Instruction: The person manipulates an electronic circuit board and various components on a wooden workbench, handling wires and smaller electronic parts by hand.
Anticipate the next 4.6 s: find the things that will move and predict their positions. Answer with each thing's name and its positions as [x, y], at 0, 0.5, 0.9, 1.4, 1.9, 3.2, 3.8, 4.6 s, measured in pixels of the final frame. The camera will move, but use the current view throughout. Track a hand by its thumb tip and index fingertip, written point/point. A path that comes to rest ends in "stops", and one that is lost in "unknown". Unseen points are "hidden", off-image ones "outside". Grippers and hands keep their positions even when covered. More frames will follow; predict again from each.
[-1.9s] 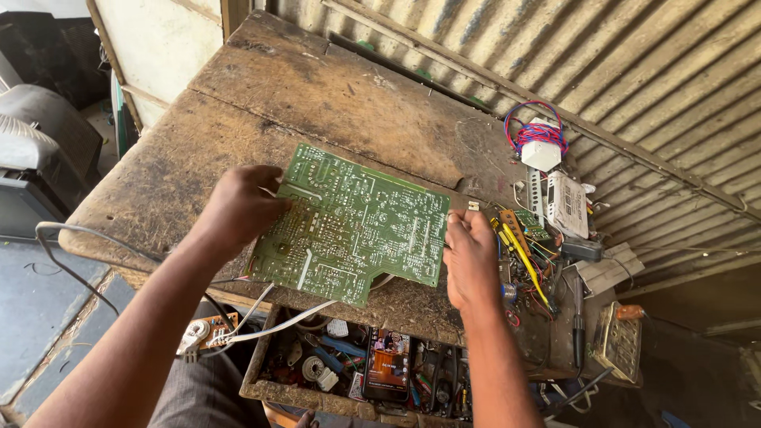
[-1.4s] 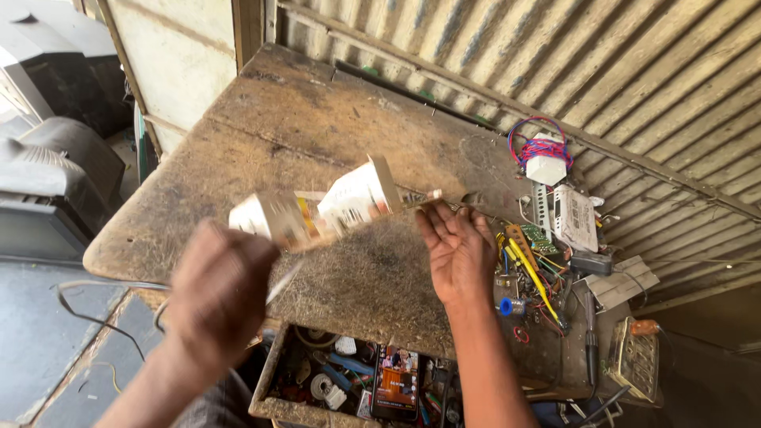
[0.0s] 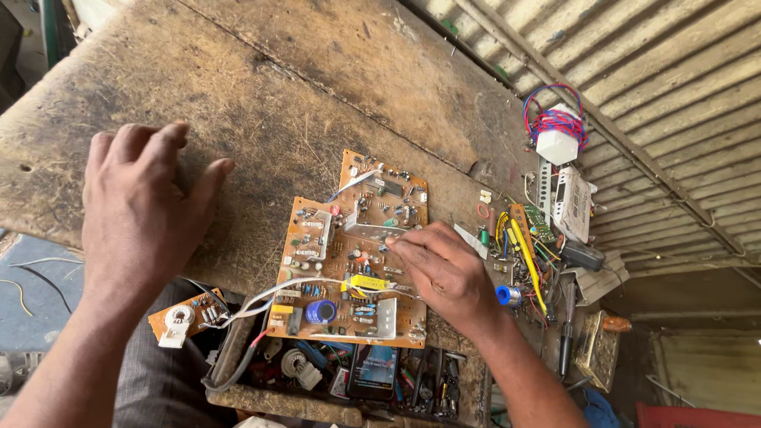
large green and brown circuit board: [357, 253] [360, 250] [362, 264] [367, 249] stops
left hand: [221, 169]/[177, 134] [280, 263]/[243, 165] [327, 360]/[301, 266] [320, 343]/[314, 223] [325, 333]/[314, 229] [327, 330]/[314, 246] stops
right hand: [398, 255]/[387, 239] [396, 253]/[388, 235] [397, 263]/[394, 249] [401, 242]/[383, 232] [401, 239]/[384, 229] [403, 237]/[393, 231] [400, 239]/[393, 234] [399, 244]/[387, 233]

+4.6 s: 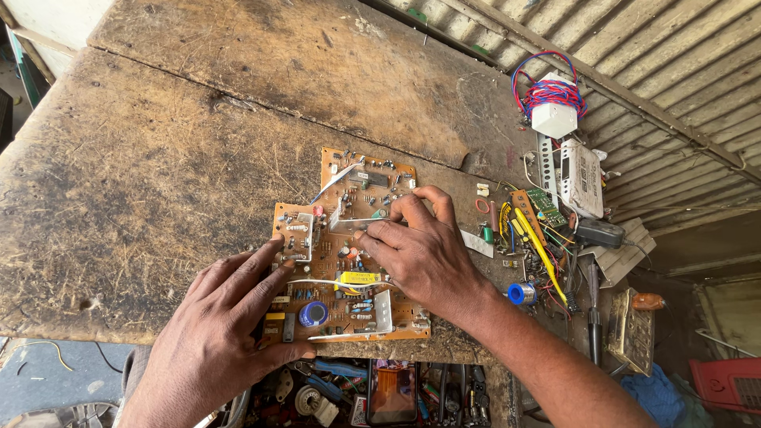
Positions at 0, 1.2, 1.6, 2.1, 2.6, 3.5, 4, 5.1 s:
right hand: [375, 247]/[360, 238] [370, 245]/[369, 235] [367, 252]/[370, 239] [366, 251]/[367, 236] [373, 250]/[368, 238] [377, 246]/[377, 235] stops

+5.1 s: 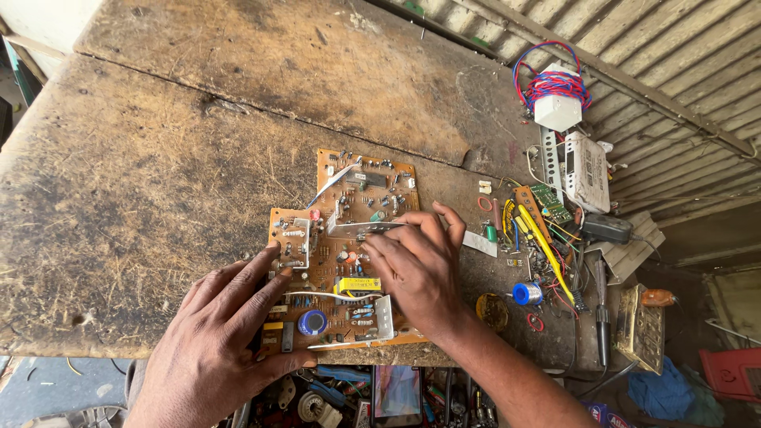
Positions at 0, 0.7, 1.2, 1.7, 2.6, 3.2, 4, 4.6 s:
left hand: [310, 363]/[281, 272] [313, 366]/[284, 272] [293, 356]/[274, 275] [291, 358]/[277, 277] [301, 359]/[286, 278] [281, 359]/[277, 316] [276, 360]/[263, 284] [278, 357]/[263, 273]
right hand: [366, 249]/[372, 241] [367, 248]/[385, 216] [371, 252]/[394, 209] [569, 314]/[580, 303] [510, 254]/[516, 248] [518, 250]/[525, 246] [536, 333]/[552, 319] [518, 260]/[521, 251]

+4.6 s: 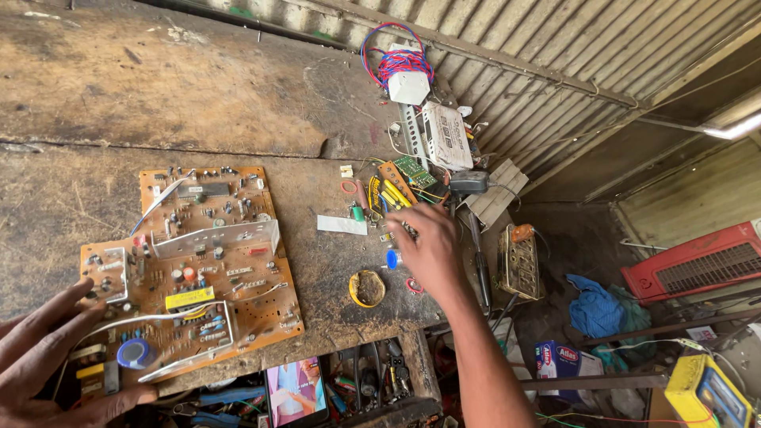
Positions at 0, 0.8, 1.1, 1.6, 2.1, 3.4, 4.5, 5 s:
tiny dark electronic component: hidden hidden hidden hidden [377, 244] outside outside outside
left hand: [148, 392]/[104, 310] [150, 379]/[107, 309] [146, 378]/[106, 301] [144, 400]/[107, 323] [102, 395]/outside outside outside outside
right hand: [390, 226]/[392, 217] [367, 204]/[364, 194] [368, 200]/[370, 196] [364, 246]/[363, 239] [375, 248]/[378, 239] outside outside outside

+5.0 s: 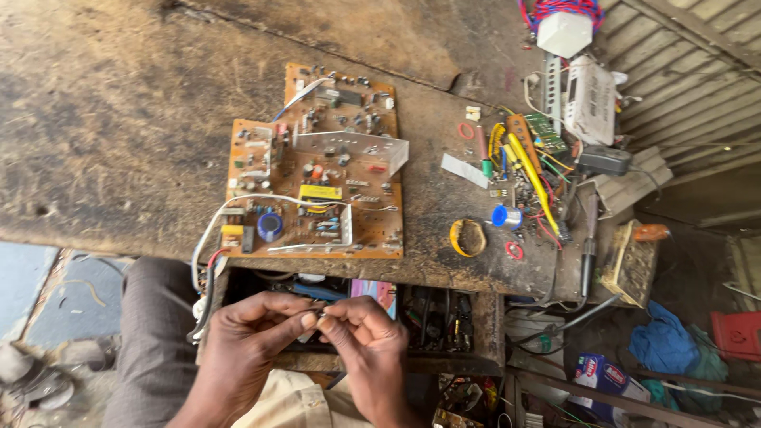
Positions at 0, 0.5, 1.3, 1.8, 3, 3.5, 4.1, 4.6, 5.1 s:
left hand: [303, 321]/[305, 308] [311, 325]/[316, 314] [316, 332]/[324, 316] [317, 336]/[324, 323] [316, 330]/[321, 315] [303, 325]/[306, 311] [295, 323]/[296, 305] stops
right hand: [324, 322]/[328, 313] [330, 323]/[333, 314] [332, 329]/[338, 320] [337, 327]/[334, 318] [334, 326]/[336, 319] [322, 325]/[325, 315] [308, 323]/[312, 313] [314, 318]/[308, 307] [312, 310]/[307, 307]

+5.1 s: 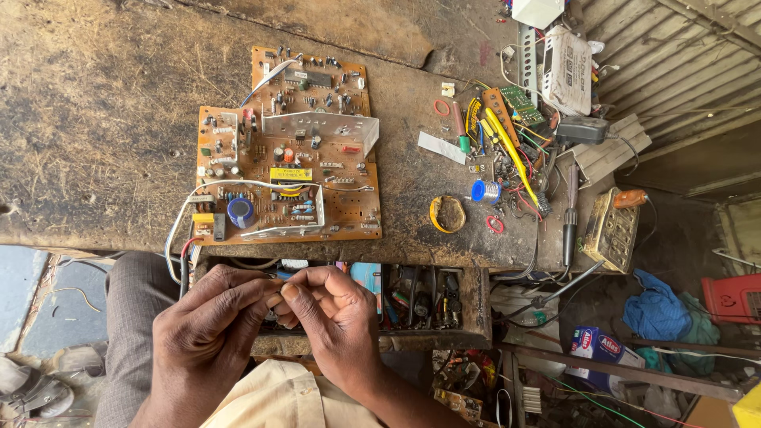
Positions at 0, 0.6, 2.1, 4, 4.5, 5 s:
left hand: [267, 303]/[270, 283] [265, 303]/[267, 284] [269, 284]/[270, 268] unknown
right hand: [288, 292]/[284, 289] [285, 292]/[285, 293] [288, 285]/[289, 289] [552, 188]/[552, 176] [520, 221]/[520, 214] [516, 215]/[518, 209]

